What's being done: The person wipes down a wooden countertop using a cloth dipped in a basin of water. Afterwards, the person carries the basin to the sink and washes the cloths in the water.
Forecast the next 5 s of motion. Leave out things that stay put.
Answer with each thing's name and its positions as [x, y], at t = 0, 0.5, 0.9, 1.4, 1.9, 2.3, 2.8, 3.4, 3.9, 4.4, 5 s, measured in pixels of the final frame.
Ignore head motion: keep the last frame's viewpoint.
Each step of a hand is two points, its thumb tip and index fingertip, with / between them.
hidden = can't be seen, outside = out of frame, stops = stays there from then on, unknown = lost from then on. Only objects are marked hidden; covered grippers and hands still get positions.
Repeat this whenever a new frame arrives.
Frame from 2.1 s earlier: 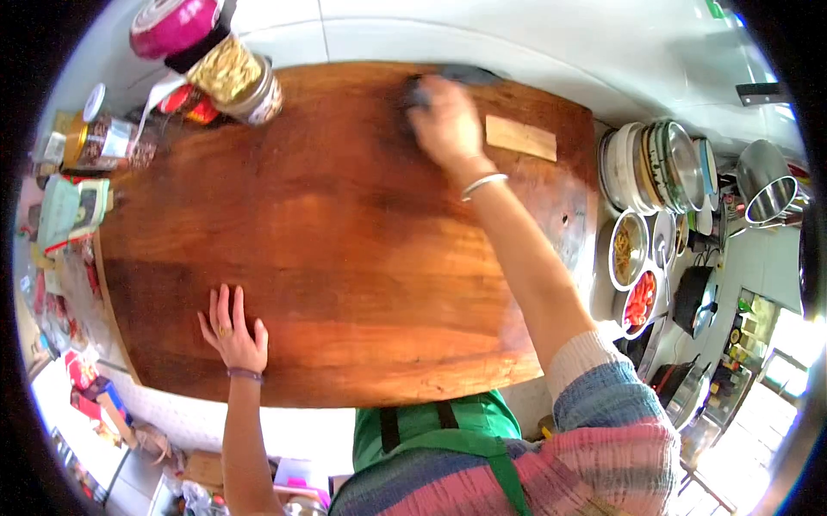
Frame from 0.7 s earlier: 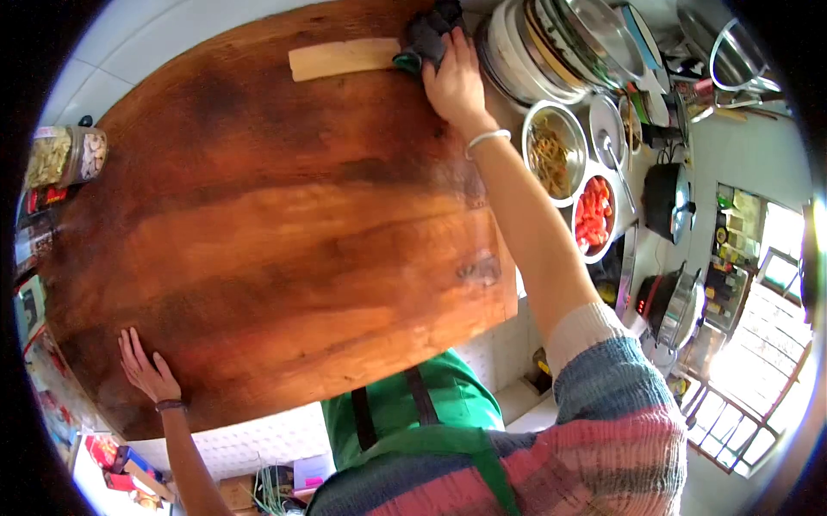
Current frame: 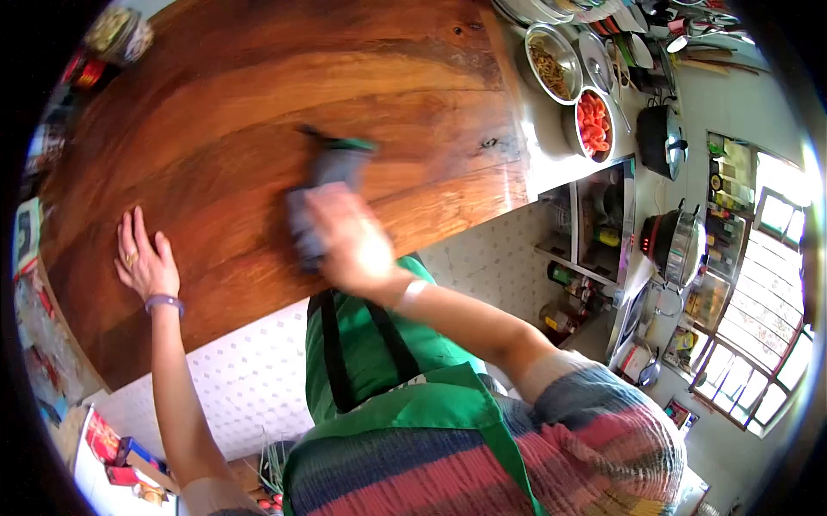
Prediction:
dark gray and green cloth: [326, 187] [291, 126] [202, 111] [129, 130] [202, 96] [185, 15] [172, 93] [63, 325] [74, 339] [117, 310] [98, 303]
left hand: [155, 232]/[137, 206] [138, 282]/[116, 258] [136, 283]/[115, 257] [135, 285]/[114, 259] [138, 286]/[116, 259] [138, 287]/[120, 260] [134, 286]/[115, 261] [71, 344]/[58, 339] [89, 334]/[77, 325] [130, 323]/[120, 307] [128, 317]/[109, 299]
right hand: [329, 243]/[316, 202] [274, 191]/[257, 161] [240, 30]/[226, 45] [120, 14]/[135, 25] [189, 133]/[201, 79] [204, 8]/outside [183, 108]/[165, 91] [66, 312]/[51, 301] [91, 197]/[86, 181] [130, 188]/[133, 179] [139, 189]/[140, 178]

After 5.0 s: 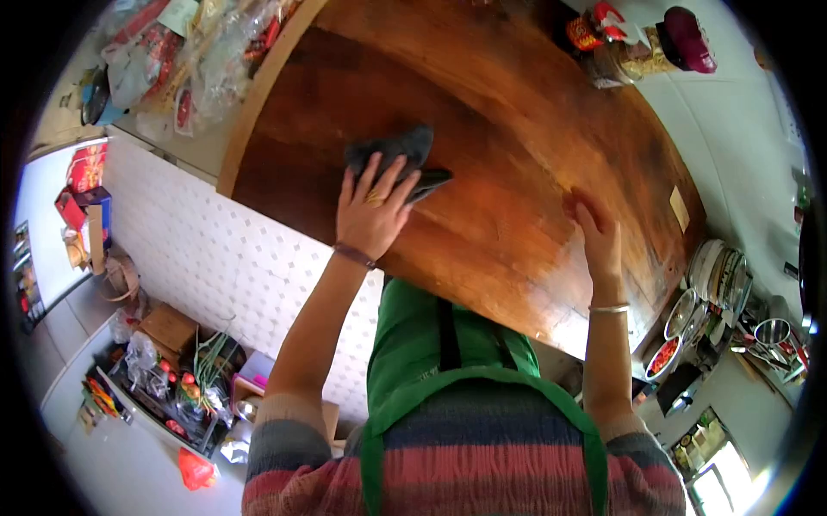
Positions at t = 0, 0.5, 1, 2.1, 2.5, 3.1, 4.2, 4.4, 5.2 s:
dark gray and green cloth: [394, 157] [456, 8] [497, 41] [632, 196] [515, 73] [596, 243] [287, 200] [276, 194] [635, 248]
left hand: [406, 206]/[417, 176] [477, 43]/[474, 24] [487, 64]/[494, 29] [627, 243]/[640, 236] [509, 104]/[500, 80] [566, 267]/[597, 254] [304, 225]/[299, 200] [299, 210]/[287, 186] [630, 259]/[640, 243]
right hand: [578, 207]/[572, 192] [601, 254]/[598, 242] [611, 272]/[609, 260] [621, 305]/[621, 294] [633, 321]/[634, 310] [651, 314]/[651, 302] [596, 360]/[595, 345] [587, 375]/[588, 361] [590, 417]/[591, 410]

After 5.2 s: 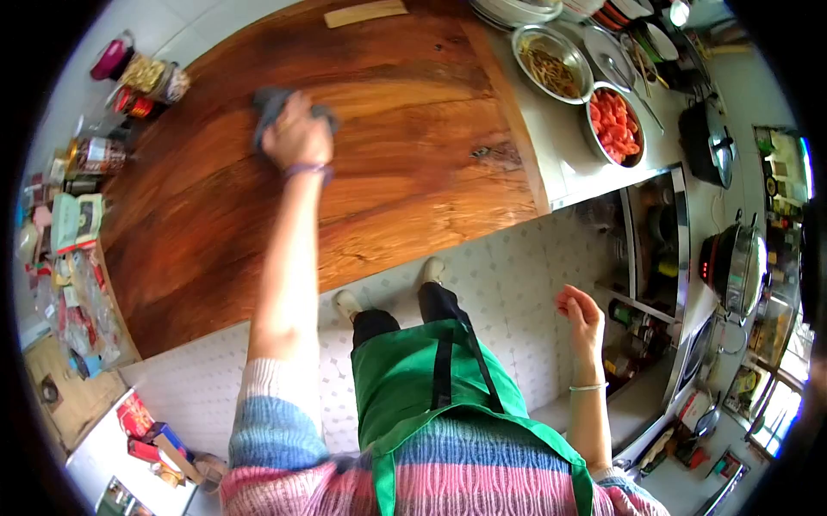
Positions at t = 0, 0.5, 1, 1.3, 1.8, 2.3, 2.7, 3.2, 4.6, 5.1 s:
dark gray and green cloth: [284, 114] [477, 219] [161, 317] [151, 359] [191, 346] [315, 299] [443, 259] [551, 326] [713, 380] [713, 362]
left hand: [315, 119]/[305, 97] [472, 258]/[487, 243] [181, 332]/[160, 321] [154, 370]/[155, 379] [199, 343]/[189, 342] [336, 289]/[308, 295] [466, 254]/[438, 246] [547, 313]/[567, 322] [716, 358]/[714, 355] [713, 362]/[713, 360]
right hand: [570, 299]/[566, 288] [569, 303]/[564, 290] [416, 299]/[409, 281] [372, 319]/[367, 297] [395, 316]/[389, 297] [484, 302]/[475, 288] [556, 328]/[551, 312] [572, 411]/[574, 398] [715, 395]/[718, 395] [712, 366]/[717, 359]

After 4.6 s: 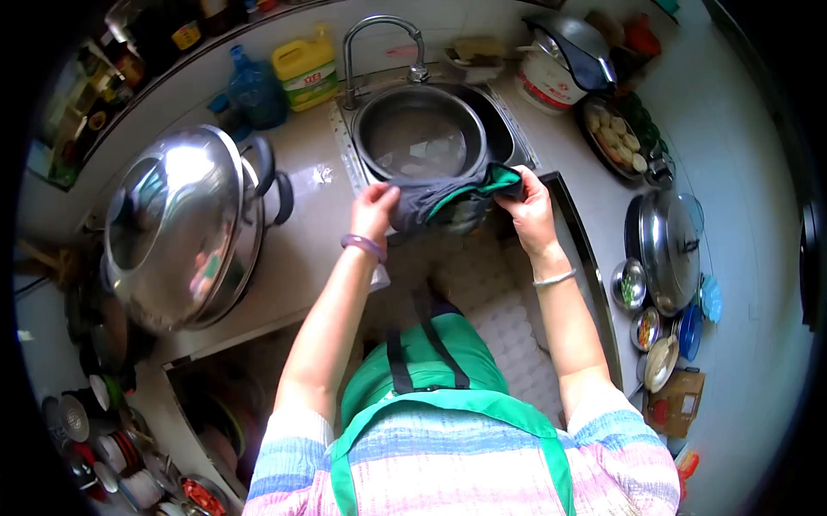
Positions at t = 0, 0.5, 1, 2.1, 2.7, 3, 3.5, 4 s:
dark gray and green cloth: [452, 201] [436, 121] [435, 69] [404, 129] [439, 20] [422, 104] [398, 140] [418, 101]
left hand: [398, 189]/[395, 184] [437, 117]/[435, 112] [401, 64]/[399, 56] [408, 145]/[405, 127] [397, 10]/[403, 3] [394, 105]/[396, 96] [411, 147]/[409, 140] [401, 112]/[404, 104]
right hand: [497, 196]/[498, 183] [448, 116]/[432, 102] [463, 60]/[458, 53] [426, 141]/[414, 125] [471, 5]/[466, 1] [445, 98]/[440, 96] [420, 145]/[414, 138] [442, 102]/[435, 99]

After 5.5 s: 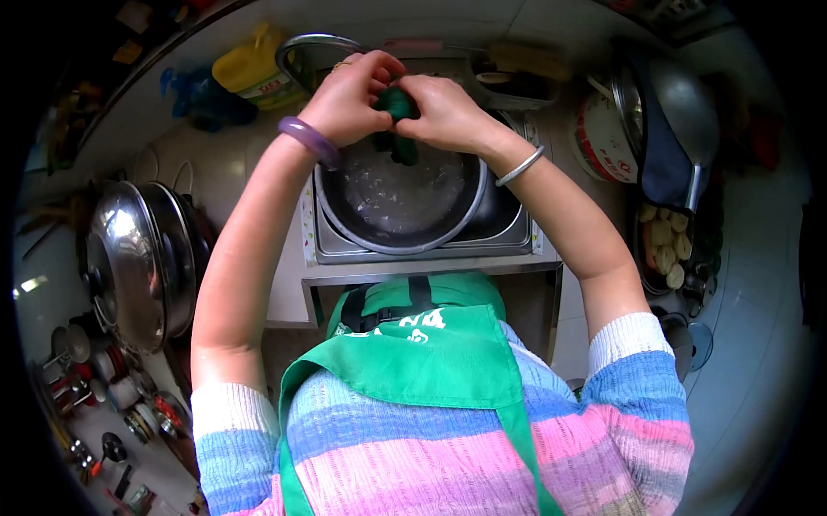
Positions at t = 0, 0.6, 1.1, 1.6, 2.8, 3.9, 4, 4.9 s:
dark gray and green cloth: [397, 121] [403, 165] [449, 156] [429, 165] [408, 171] [409, 165] [414, 169] [394, 164]
left hand: [388, 114]/[404, 75] [394, 153]/[419, 155] [456, 152]/[456, 150] [412, 148]/[439, 151] [389, 170]/[411, 165] [390, 164]/[405, 163] [408, 167]/[414, 171] [381, 157]/[380, 147]
right hand: [399, 125]/[398, 96] [437, 152]/[443, 133] [457, 122]/[455, 125] [468, 137]/[444, 140] [425, 128]/[414, 127] [423, 127]/[419, 120] [416, 134]/[412, 130] [413, 134]/[423, 158]

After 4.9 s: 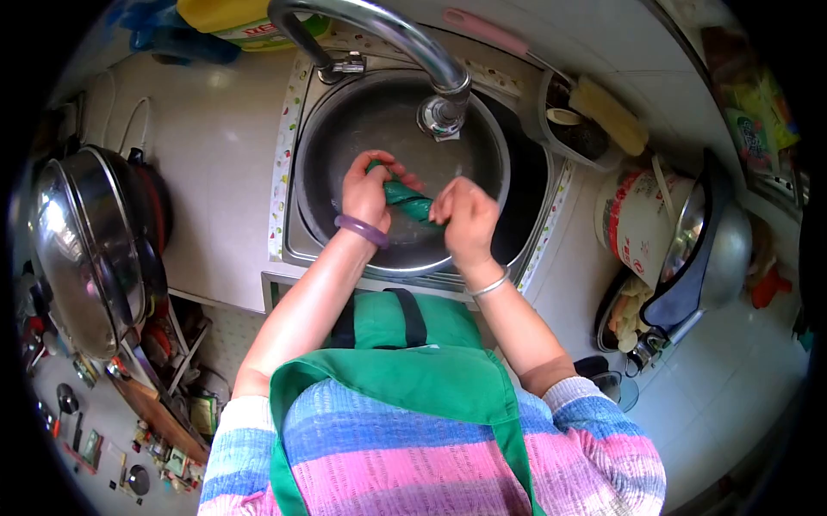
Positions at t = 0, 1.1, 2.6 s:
dark gray and green cloth: [406, 199] [431, 198] [413, 198]
left hand: [389, 171]/[391, 156] [461, 243]/[466, 240] [442, 229]/[446, 228]
right hand: [449, 182]/[448, 213] [438, 139]/[428, 151] [452, 149]/[431, 164]

